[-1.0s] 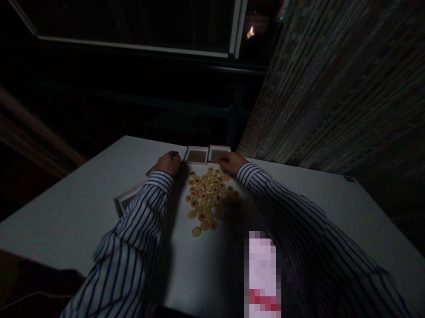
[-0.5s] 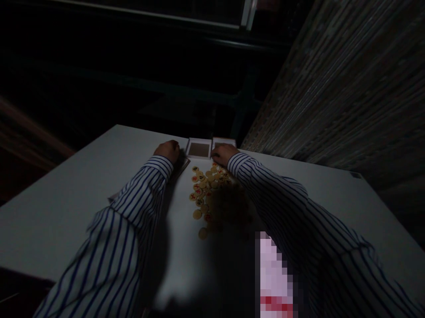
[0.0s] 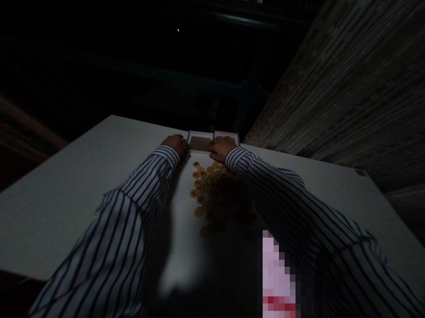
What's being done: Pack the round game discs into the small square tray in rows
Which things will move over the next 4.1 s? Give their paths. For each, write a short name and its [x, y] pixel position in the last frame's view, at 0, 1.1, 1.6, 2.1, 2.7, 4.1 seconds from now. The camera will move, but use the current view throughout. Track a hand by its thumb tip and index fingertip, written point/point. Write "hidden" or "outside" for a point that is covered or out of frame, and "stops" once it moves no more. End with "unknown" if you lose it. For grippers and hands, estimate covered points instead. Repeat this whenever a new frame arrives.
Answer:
small square white tray with brown bottom: [200, 142] [198, 135] [198, 124] [206, 117] [214, 117] [239, 141]
left hand: [186, 142]/[183, 141] [184, 134]/[183, 131] [180, 121]/[182, 120] unknown
right hand: [211, 155]/[208, 151] [208, 147]/[206, 148] [209, 140]/[207, 139] [218, 134]/[215, 133] [229, 136]/[225, 129] [258, 158]/[257, 139]

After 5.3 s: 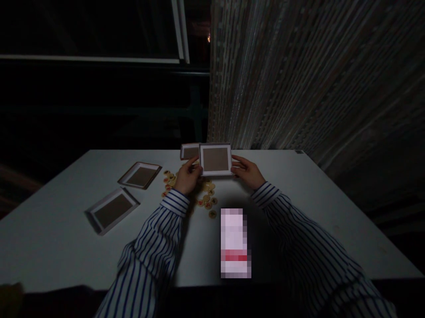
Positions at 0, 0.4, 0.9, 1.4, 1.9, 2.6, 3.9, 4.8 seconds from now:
small square white tray with brown bottom: [215, 159] [223, 162] [230, 169] [234, 176] [235, 178] [235, 182] stops
left hand: [202, 167]/[199, 157] [210, 170]/[207, 160] [218, 175]/[215, 165] [221, 183]/[219, 175] [222, 187]/[222, 180] [224, 193]/[225, 183] [224, 196]/[227, 190] [225, 195]/[227, 189]
right hand: [231, 170]/[230, 156] [239, 173]/[238, 160] [247, 179]/[246, 168] [251, 185]/[249, 177] [252, 189]/[249, 180] [250, 194]/[247, 185] stops

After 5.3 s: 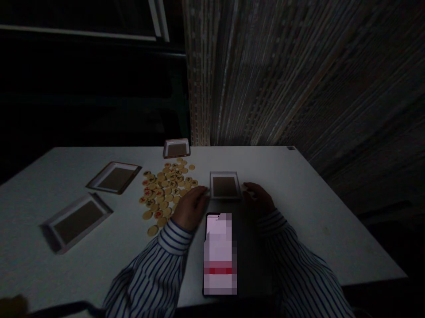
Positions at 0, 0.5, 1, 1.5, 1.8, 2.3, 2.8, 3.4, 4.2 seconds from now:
left hand: [205, 197]/[208, 190] [196, 216]/[200, 207] [206, 236]/[211, 227] [208, 240]/[213, 228] [210, 240]/[215, 229] [193, 230]/[195, 222] [196, 226]/[196, 215] stops
right hand: [245, 192]/[243, 184] [238, 203]/[233, 201] [231, 214]/[224, 211] [230, 215]/[223, 212] [230, 215]/[223, 212] [226, 209]/[221, 205] [216, 206]/[212, 204] stops

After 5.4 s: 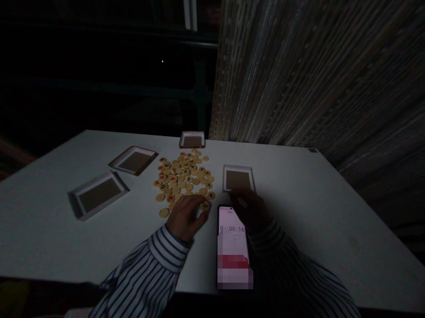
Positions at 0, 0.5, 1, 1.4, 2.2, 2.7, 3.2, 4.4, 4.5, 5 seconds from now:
round yellow game disc: [205, 206] [210, 196] [223, 175] [233, 161] [238, 177] [242, 177] [241, 178] [247, 177] [248, 177] [250, 181]
left hand: [205, 210]/[206, 201] [211, 201]/[211, 192] [223, 181]/[224, 170] [234, 166]/[232, 155] [238, 181]/[238, 176] [241, 183]/[243, 179] [238, 179]/[238, 177] [225, 177]/[227, 174] [224, 178]/[227, 175] [223, 181]/[225, 178]
right hand: [233, 197]/[229, 194] [238, 194]/[232, 193] [241, 191]/[236, 191] [245, 189]/[239, 188] [244, 176]/[242, 177] [246, 178]/[242, 178] [245, 178]/[240, 176] [248, 182]/[245, 173] [248, 182]/[246, 173] [251, 184]/[249, 179]

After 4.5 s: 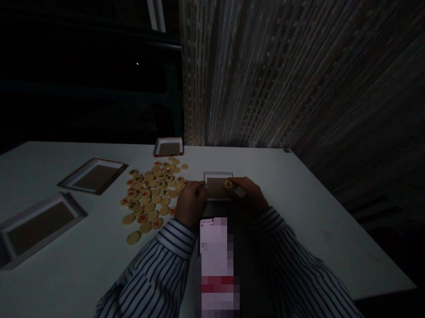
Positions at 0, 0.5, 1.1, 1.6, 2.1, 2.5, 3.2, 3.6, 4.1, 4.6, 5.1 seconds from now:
round yellow game disc: [228, 184] [231, 187] [232, 192] [232, 192] [232, 193] [232, 193] hidden hidden hidden hidden hidden
left hand: [204, 187]/[207, 183] [203, 190]/[206, 186] [204, 192]/[208, 188] [204, 192]/[209, 191] stops
right hand: [229, 189]/[226, 180] [232, 191]/[230, 185] [232, 194]/[230, 190] [232, 193]/[231, 191] [232, 195]/[231, 191] [233, 196]/[231, 191] [236, 198]/[232, 194] stops

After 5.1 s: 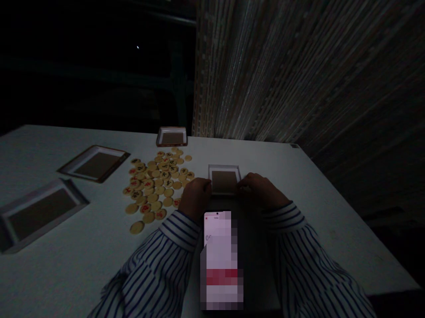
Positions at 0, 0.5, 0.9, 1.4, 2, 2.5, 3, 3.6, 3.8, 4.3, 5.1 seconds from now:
left hand: [209, 185]/[214, 185] [209, 185]/[213, 183] [208, 185]/[212, 183] [208, 185]/[212, 183] [208, 185]/[212, 185] [196, 171]/[197, 167] [184, 177]/[186, 175] [188, 185]/[190, 181] [192, 188]/[192, 185] [193, 189]/[193, 187] [195, 190]/[194, 186]
right hand: [241, 192]/[238, 189] [245, 189]/[241, 182] [244, 189]/[238, 184] [244, 189]/[237, 183] [244, 189]/[238, 184] [250, 176]/[247, 173] [249, 176]/[245, 174] [226, 175]/[222, 172] [220, 184]/[217, 178] [220, 187]/[217, 183] [219, 188]/[216, 184]

